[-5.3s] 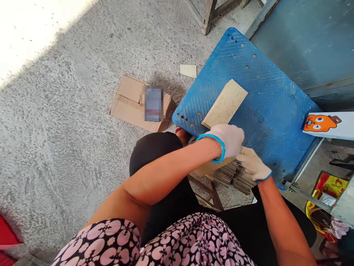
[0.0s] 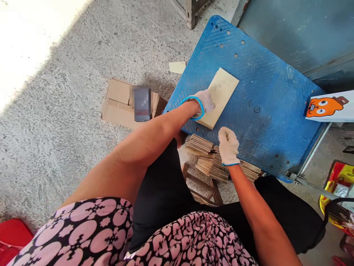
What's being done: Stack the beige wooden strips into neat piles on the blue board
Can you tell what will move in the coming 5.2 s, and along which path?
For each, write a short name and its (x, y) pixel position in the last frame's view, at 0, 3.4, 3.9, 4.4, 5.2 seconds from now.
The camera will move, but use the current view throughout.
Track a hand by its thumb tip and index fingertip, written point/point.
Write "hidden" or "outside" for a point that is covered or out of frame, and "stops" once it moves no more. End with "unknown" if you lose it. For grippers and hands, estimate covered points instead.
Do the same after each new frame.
beige wooden strip with dark speckles: hidden (219, 93) (218, 93) (217, 94) (213, 87)
left hand: (212, 108)/(209, 100) (219, 95)/(210, 90) (215, 96)/(208, 92) (209, 102)/(206, 95) (219, 91)/(213, 85)
right hand: (221, 130)/(219, 131) (226, 95)/(223, 96) (227, 92)/(225, 97) (222, 89)/(226, 98) (212, 142)/(212, 146)

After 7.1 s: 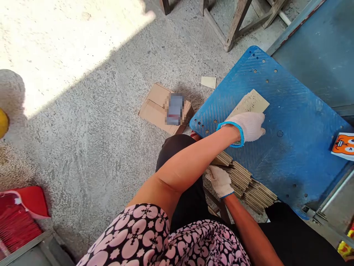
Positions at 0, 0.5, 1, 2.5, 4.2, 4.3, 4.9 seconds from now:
beige wooden strip with dark streaks: hidden (223, 168) (265, 141) (250, 115) (246, 115) stops
left hand: (264, 131)/(259, 124) (265, 128)/(260, 123) (265, 131)/(256, 137) (249, 113)/(238, 107) (238, 117)/(235, 107) (237, 116)/(233, 104) (244, 134)/(242, 127)
right hand: (209, 171)/(209, 171) (244, 163)/(239, 163) (303, 133)/(301, 137) (258, 114)/(255, 115) unknown

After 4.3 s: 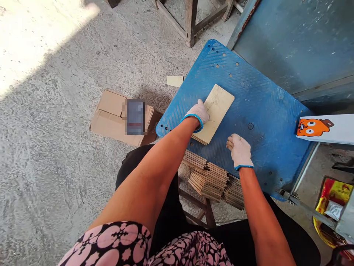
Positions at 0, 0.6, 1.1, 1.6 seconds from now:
left hand: (205, 117)/(200, 104) (210, 136)/(209, 129) (185, 158)/(185, 152) (188, 157)/(186, 150)
right hand: (233, 135)/(230, 138) (219, 180)/(214, 181) (214, 196)/(211, 192) (213, 196)/(210, 194)

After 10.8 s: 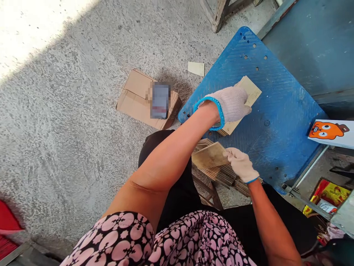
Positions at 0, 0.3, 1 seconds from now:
beige wooden strip with dark smudges: (211, 157) (239, 139) (245, 119)
left hand: (248, 110)/(241, 111) (249, 120)/(241, 127) (248, 99)/(245, 107)
right hand: (226, 154)/(223, 153) (270, 130)/(269, 129) (265, 117)/(253, 117)

